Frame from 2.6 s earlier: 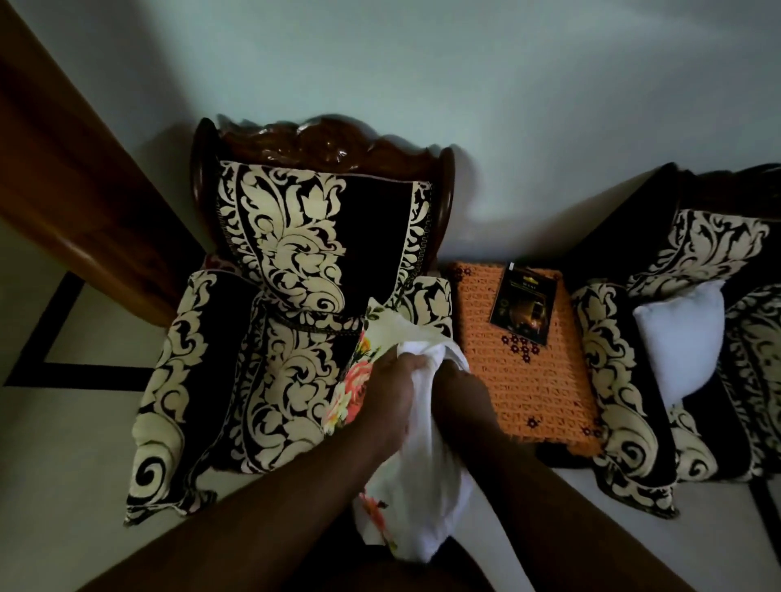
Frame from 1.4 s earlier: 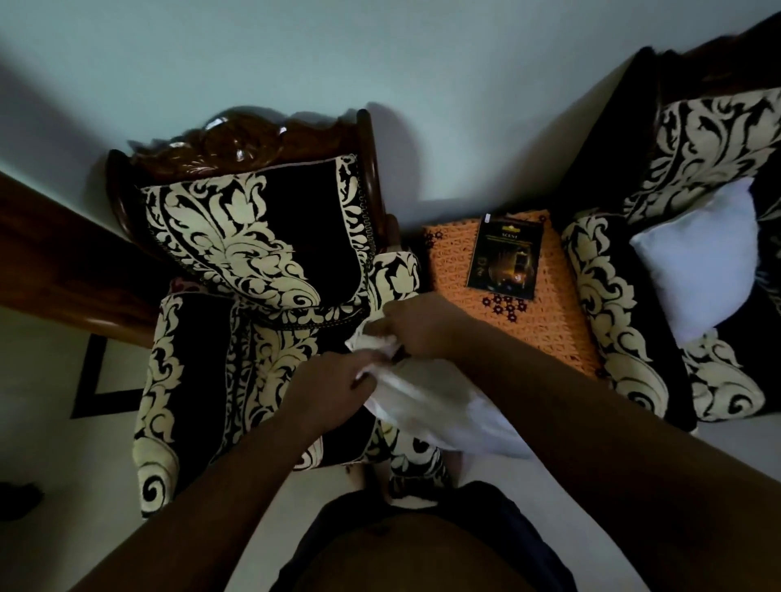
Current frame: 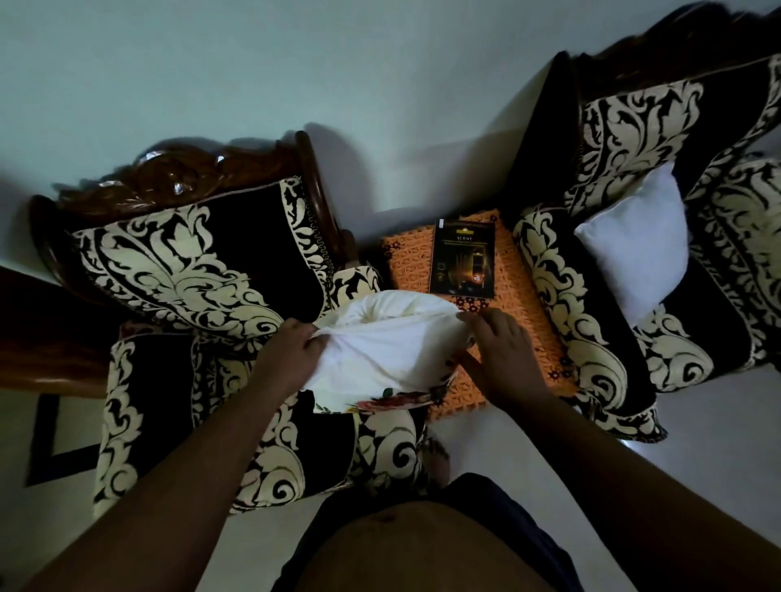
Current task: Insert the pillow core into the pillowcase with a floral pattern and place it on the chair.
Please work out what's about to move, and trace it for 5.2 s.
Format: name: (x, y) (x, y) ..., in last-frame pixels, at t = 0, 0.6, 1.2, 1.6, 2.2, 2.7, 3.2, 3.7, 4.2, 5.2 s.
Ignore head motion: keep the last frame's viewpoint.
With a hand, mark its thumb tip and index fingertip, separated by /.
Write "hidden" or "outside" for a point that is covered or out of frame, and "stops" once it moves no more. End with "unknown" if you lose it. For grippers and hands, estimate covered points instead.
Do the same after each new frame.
pillow in floral pillowcase: (384, 352) (385, 366) (375, 387) (376, 397) (382, 397) (374, 412) (373, 403) (376, 398) (389, 389) (372, 381)
left hand: (322, 336)/(317, 335) (339, 356)/(347, 342) (340, 374)/(333, 365) (359, 372)/(363, 385) (328, 387)/(325, 380) (311, 386)/(317, 400) (304, 381)/(315, 388) (323, 363)/(311, 363) (364, 370)/(353, 346) (340, 387)/(308, 343)
right hand: (456, 355)/(464, 318) (428, 358)/(433, 348) (409, 353)/(420, 365) (402, 346)/(407, 360) (410, 343)/(426, 357) (354, 389)/(364, 388) (361, 359)/(365, 358) (362, 349)/(375, 363) (417, 346)/(425, 350) (407, 328)/(420, 333)

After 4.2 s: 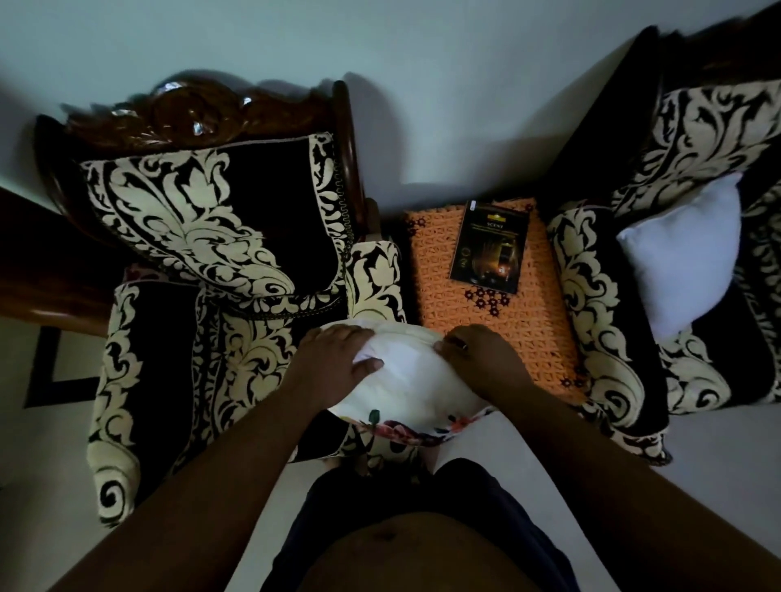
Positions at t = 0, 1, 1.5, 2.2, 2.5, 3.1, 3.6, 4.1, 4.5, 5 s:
pillow in floral pillowcase: (403, 382) (387, 372) (374, 350) (361, 341) (363, 338) (362, 326) (362, 345) (363, 340) (361, 321) (359, 314)
left hand: (379, 359)/(369, 330) (352, 373)/(323, 320) (317, 290)/(302, 303) (382, 321)/(379, 291) (367, 312)/(360, 285) (351, 273)/(344, 253) (380, 349)/(371, 317) (363, 324)/(354, 300) (354, 288)/(345, 266) (354, 267)/(346, 245)
right hand: (439, 341)/(446, 346) (432, 321)/(444, 328) (401, 261)/(425, 287) (387, 336)/(402, 315) (369, 327)/(390, 303) (349, 287)/(367, 258) (396, 346)/(408, 317) (373, 328)/(384, 302) (364, 290)/(374, 264) (361, 266)/(371, 242)

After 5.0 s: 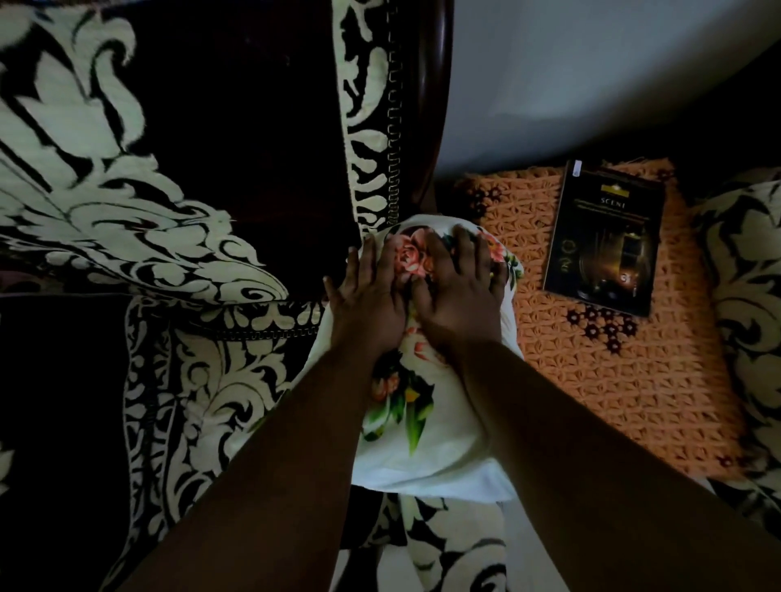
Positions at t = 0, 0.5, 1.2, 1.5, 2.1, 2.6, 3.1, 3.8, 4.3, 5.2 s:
pillow in floral pillowcase: (412, 364) (442, 441) (471, 445) (460, 435) (439, 441) (439, 426) (424, 379) (460, 460) (459, 452) (484, 509)
left hand: (401, 277)/(386, 236) (398, 396)/(333, 328) (396, 353)/(352, 322) (349, 259)/(325, 271) (317, 291)/(263, 274) (439, 392)/(406, 340) (392, 303)/(369, 265) (457, 484)/(403, 408) outside/(328, 580) (371, 515)/(288, 461)
right hand: (418, 278)/(434, 233) (490, 400)/(524, 336) (529, 372)/(561, 303) (462, 363)/(489, 306) (418, 382)/(458, 308) (448, 372)/(464, 313) (404, 286)/(415, 242) (475, 461)/(505, 388) outside/(589, 531) (613, 467)/(616, 423)

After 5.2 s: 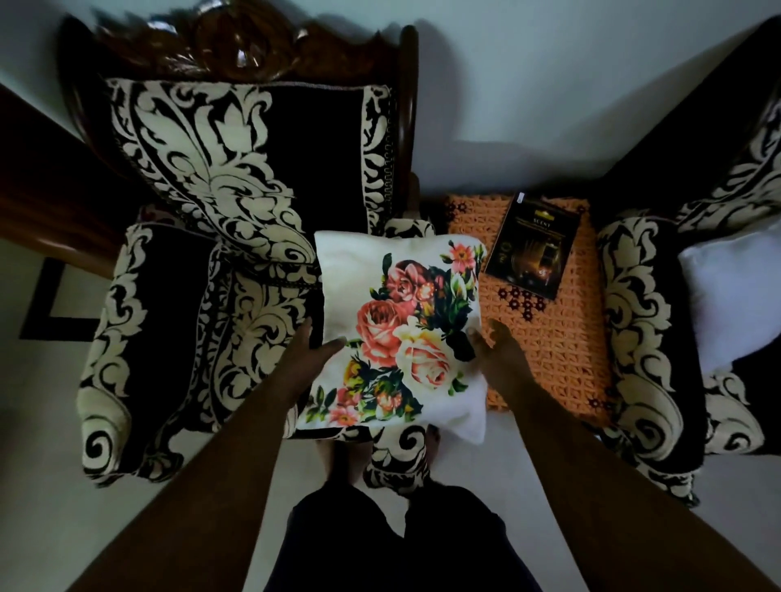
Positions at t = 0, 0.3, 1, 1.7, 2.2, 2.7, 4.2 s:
pillow in floral pillowcase: (398, 333) (400, 332) (249, 321) (282, 235) (280, 237) (196, 258) hidden
left hand: (344, 337)/(306, 318) (365, 334)/(341, 324) (194, 320)/(177, 304) (248, 250)/(239, 249) (241, 254)/(226, 255) (34, 357)/(48, 352) outside
right hand: (468, 330)/(483, 321) (442, 329)/(477, 321) (301, 371)/(336, 324) (305, 282)/(346, 259) (305, 267)/(345, 264) (158, 305)/(201, 296) outside

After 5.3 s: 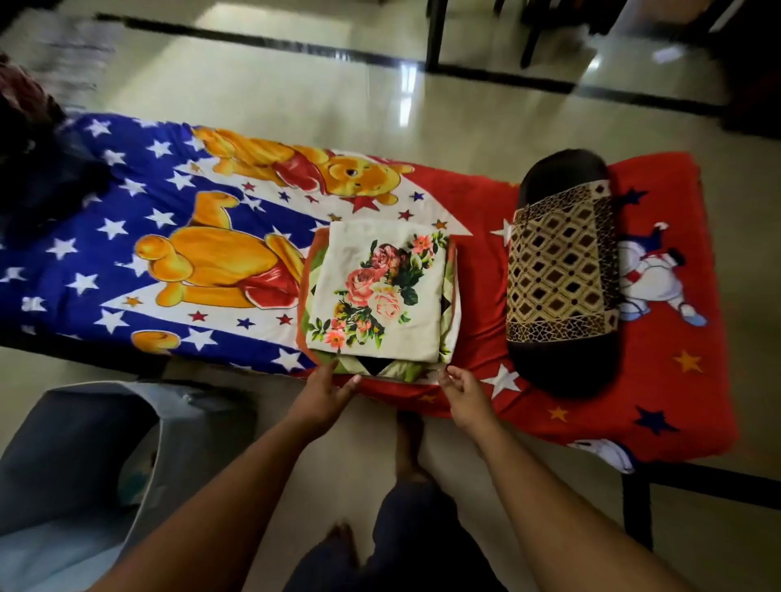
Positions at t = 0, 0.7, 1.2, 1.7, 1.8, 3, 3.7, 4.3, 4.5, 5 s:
empty floral pillowcase: (376, 289) (376, 289) (376, 263) (364, 273) (369, 278) outside hidden hidden hidden hidden
left hand: (364, 377)/(350, 363) (415, 359)/(397, 338) (401, 299)/(391, 270) (367, 149)/(385, 133) (391, 145)/(407, 147) unknown
right hand: (438, 375)/(445, 371) (420, 347)/(431, 352) (397, 284)/(398, 284) (386, 207)/(418, 164) (388, 215)/(433, 177) unknown

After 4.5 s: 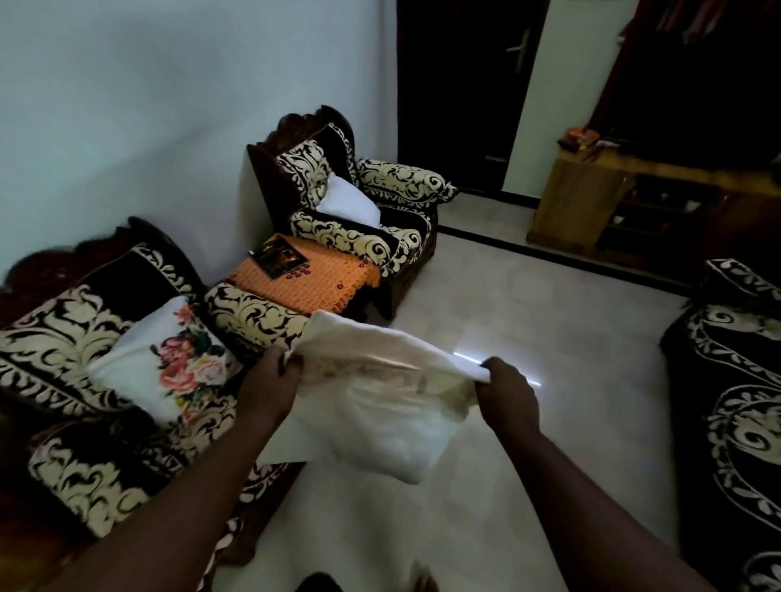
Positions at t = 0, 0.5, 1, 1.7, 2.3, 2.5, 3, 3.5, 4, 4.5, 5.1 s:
empty floral pillowcase: (376, 393) (454, 321) (429, 258) (435, 197) (418, 177) (419, 166) (420, 154) (401, 162) (387, 154) (381, 169) (370, 199)
left hand: (298, 355)/(292, 367) (434, 285)/(433, 280) (449, 175)/(454, 185) (407, 198)/(387, 179) (408, 155)/(407, 154) (415, 145)/(407, 145) (386, 124)/(385, 137) (358, 150)/(354, 162) (349, 145)/(349, 158) (341, 156)/(343, 169) (343, 175)/(346, 185)
right hand: (483, 378)/(480, 372) (444, 280)/(435, 265) (455, 238)/(473, 232) (446, 161)/(446, 166) (455, 151)/(455, 146) (455, 140)/(458, 142) (444, 145)/(444, 146) (415, 129)/(417, 135) (399, 126)/(402, 132) (388, 146)/(395, 151) (361, 174)/(365, 182)

